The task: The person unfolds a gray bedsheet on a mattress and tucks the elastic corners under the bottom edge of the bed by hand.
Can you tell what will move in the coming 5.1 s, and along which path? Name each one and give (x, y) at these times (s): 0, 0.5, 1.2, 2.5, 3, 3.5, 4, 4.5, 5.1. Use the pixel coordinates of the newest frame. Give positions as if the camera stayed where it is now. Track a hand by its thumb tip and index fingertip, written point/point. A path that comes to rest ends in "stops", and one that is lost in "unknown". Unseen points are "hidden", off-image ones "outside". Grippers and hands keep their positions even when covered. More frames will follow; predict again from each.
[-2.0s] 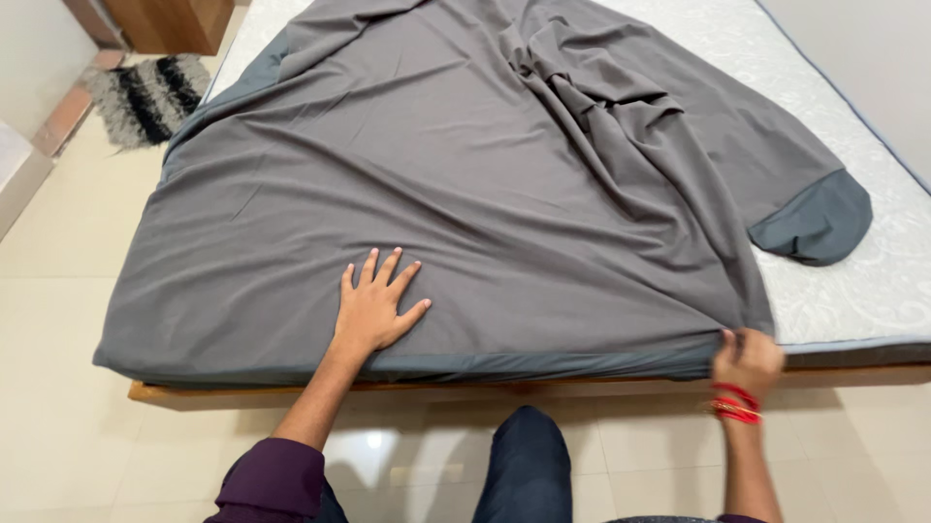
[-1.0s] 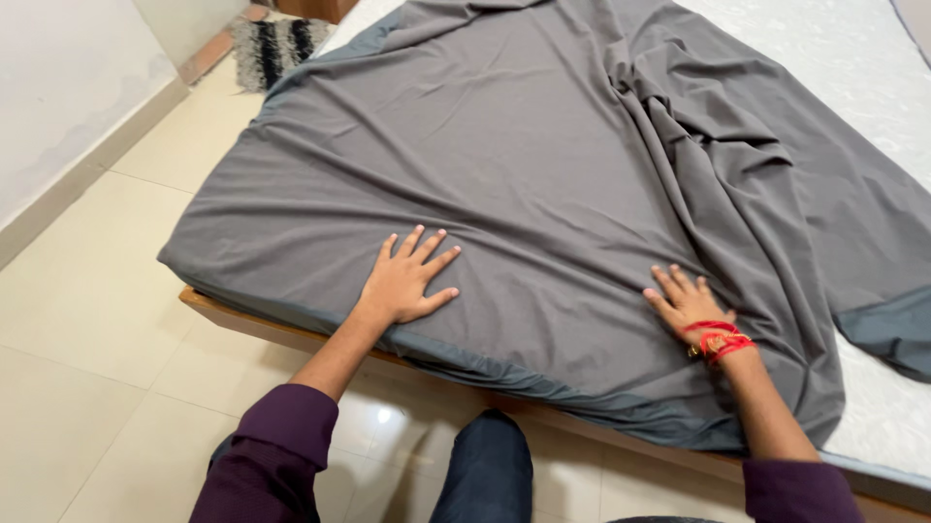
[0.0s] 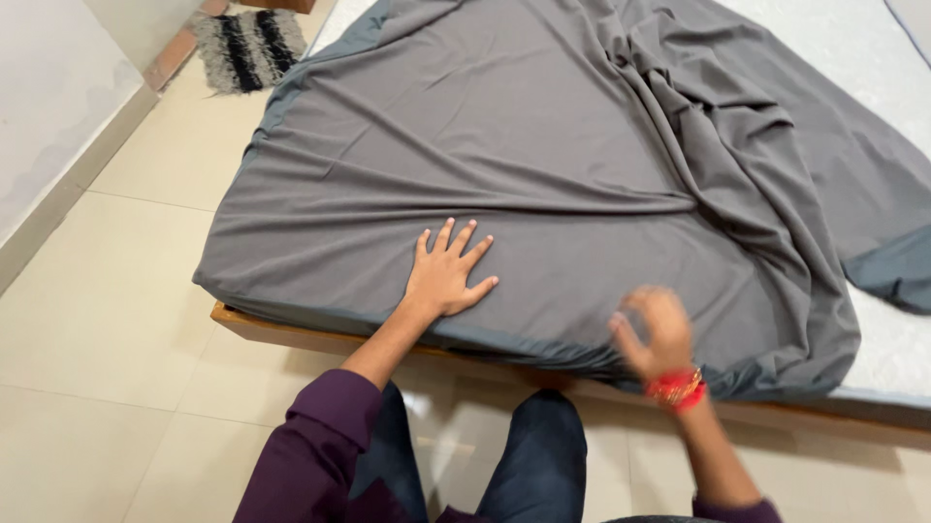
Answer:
gray fitted bedsheet: (556, 186) (552, 192) (544, 195) (539, 194) (532, 193) (544, 197) (538, 195) (529, 199) (524, 181)
left hand: (493, 284)/(489, 238) (494, 282)/(485, 239) (489, 349)/(482, 305) (479, 384)/(489, 369) (460, 393)/(477, 373) (422, 380)/(433, 358) (383, 374)/(379, 353) (379, 371)/(375, 352) (333, 233)/(313, 194)
right hand: (617, 318)/(627, 304) (576, 383)/(570, 370) (634, 406)/(626, 392) (550, 425)/(556, 394) (508, 400)/(532, 375) (467, 404)/(492, 366) (435, 403)/(453, 360) (440, 391)/(450, 364) (531, 305)/(553, 260)

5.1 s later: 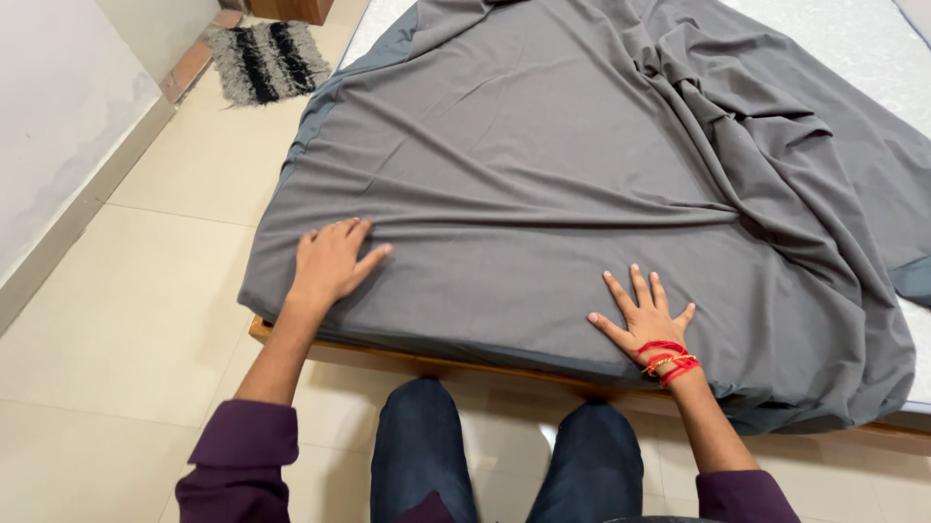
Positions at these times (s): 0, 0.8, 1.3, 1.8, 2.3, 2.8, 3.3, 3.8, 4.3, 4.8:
gray fitted bedsheet: (585, 196) (579, 187) (587, 194) (587, 189) (572, 205) (537, 201) (508, 178) (503, 169) (504, 163) (502, 181)
left hand: (393, 251)/(369, 212) (483, 186)/(476, 159) (374, 215)/(357, 183) (330, 202)/(324, 178) (299, 219)/(299, 199) (247, 332)/(257, 324) (257, 305)/(264, 300) (254, 279)/(249, 278) (275, 286)/(268, 280) (261, 290)/(228, 266)
right hand: (589, 320)/(608, 274) (586, 323)/(604, 274) (589, 322)/(607, 274) (589, 319)/(607, 272) (615, 307)/(634, 266) (491, 354)/(500, 327) (361, 407)/(376, 347) (362, 380)/(369, 341) (345, 381)/(346, 341) (365, 373)/(367, 339)

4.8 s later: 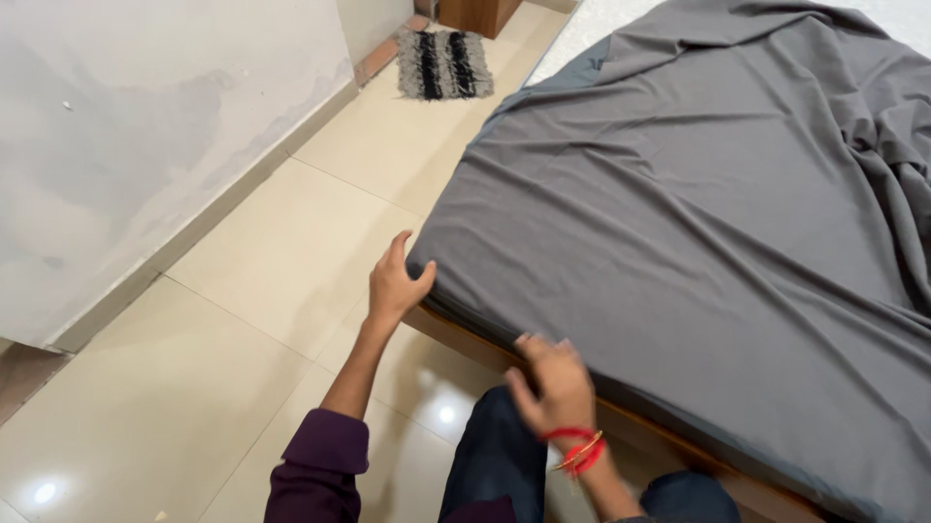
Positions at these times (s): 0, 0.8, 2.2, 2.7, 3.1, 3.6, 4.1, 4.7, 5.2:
gray fitted bedsheet: (710, 225) (722, 229) (717, 207) (701, 202) (747, 232) (815, 284) (839, 287) (782, 286) (891, 319)
left hand: (430, 264)/(407, 234) (468, 250)/(466, 246) (510, 240)/(496, 197) (509, 239)/(494, 196) (518, 230)/(503, 189) (741, 397)/(738, 356) (832, 405)/(817, 346) (823, 412)/(821, 357) (826, 413)/(826, 359)
right hand: (513, 372)/(524, 340) (594, 328)/(605, 285) (604, 208)/(618, 179) (571, 177)/(589, 147) (722, 453)/(765, 380) (765, 481)/(812, 435) outside outside outside

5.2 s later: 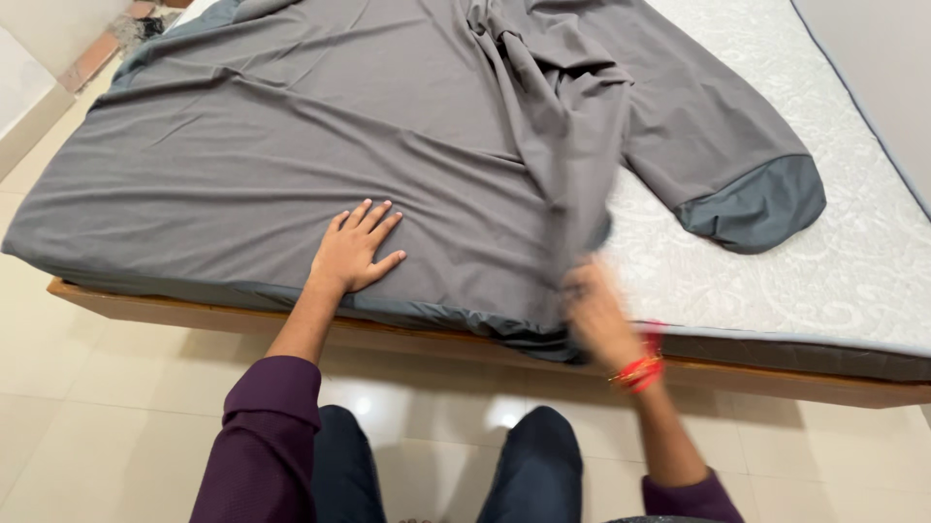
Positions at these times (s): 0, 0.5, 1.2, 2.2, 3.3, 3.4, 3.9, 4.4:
gray fitted bedsheet: (400, 160) (386, 140) (422, 149) (445, 151) (437, 146) (435, 149) (432, 154) (424, 150)
left hand: (403, 254)/(397, 212) (402, 252)/(395, 209) (413, 241)/(404, 199) (447, 226)/(432, 174) (425, 186)/(406, 151) (401, 160)/(382, 133) (404, 148)/(384, 120) (420, 178)/(405, 144)
right hand: (576, 295)/(578, 283) (527, 223)/(562, 214) (742, 254)/(785, 248) (649, 182)/(680, 166) (516, 187)/(533, 144) (516, 190)/(533, 145) (514, 190)/(530, 146) (511, 221)/(525, 182)

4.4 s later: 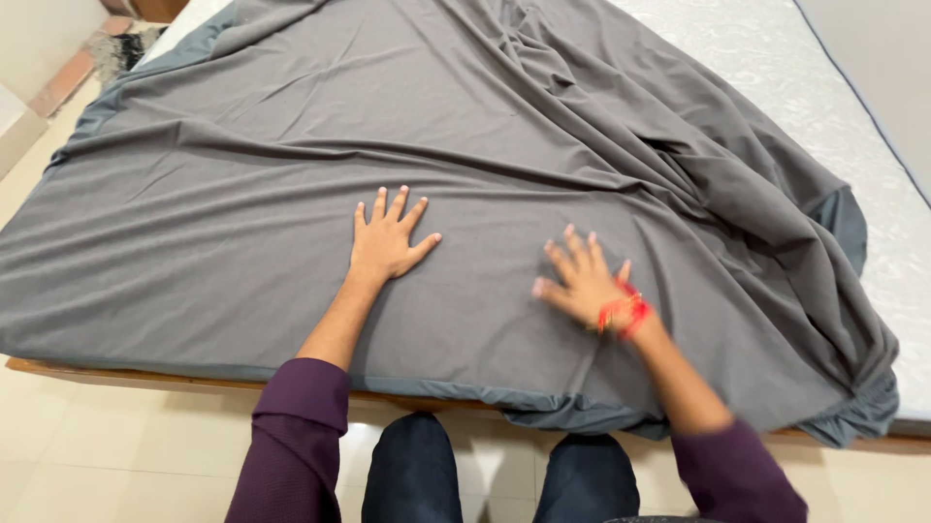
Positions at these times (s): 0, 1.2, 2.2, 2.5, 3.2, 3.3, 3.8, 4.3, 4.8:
gray fitted bedsheet: (444, 211) (425, 231) (433, 231) (435, 228) (443, 221) (442, 221) (439, 232) (428, 235) (431, 230)
left hand: (438, 239)/(422, 200) (489, 366)/(486, 331) (493, 365)/(488, 326) (494, 367)/(490, 327) (473, 304)/(459, 261) (469, 283)/(456, 244) (488, 428)/(479, 426) (485, 427)/(499, 413) (499, 427)/(516, 415)
right hand: (538, 296)/(552, 249) (680, 386)/(692, 383) (749, 384)/(781, 371) (811, 400)/(812, 378) (660, 348)/(691, 300) (659, 349)/(691, 298) (605, 451)/(611, 446) (626, 453)/(617, 441) (656, 446)/(650, 434)

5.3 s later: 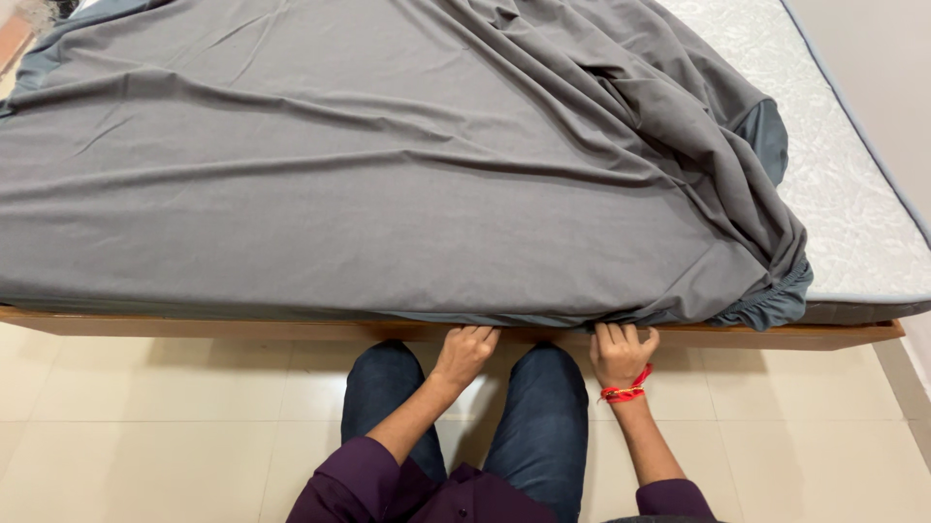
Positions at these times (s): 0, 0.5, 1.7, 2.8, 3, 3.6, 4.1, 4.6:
gray fitted bedsheet: (400, 157) (404, 156) (402, 166) (401, 180) (404, 178) (403, 169) (397, 153) (407, 133)
left hand: (485, 339)/(494, 328) (485, 344)/(494, 325) (460, 351)/(467, 333) (368, 345)/(352, 329) (362, 350)/(345, 322) (371, 322)/(353, 318) (376, 252)/(343, 205) (362, 158)/(327, 124)
right hand: (595, 334)/(598, 328) (527, 351)/(527, 330) (531, 356)/(541, 335) (417, 383)/(424, 338) (403, 376)/(414, 327) (424, 350)/(429, 316) (610, 264)/(628, 231) (611, 262)/(626, 230)

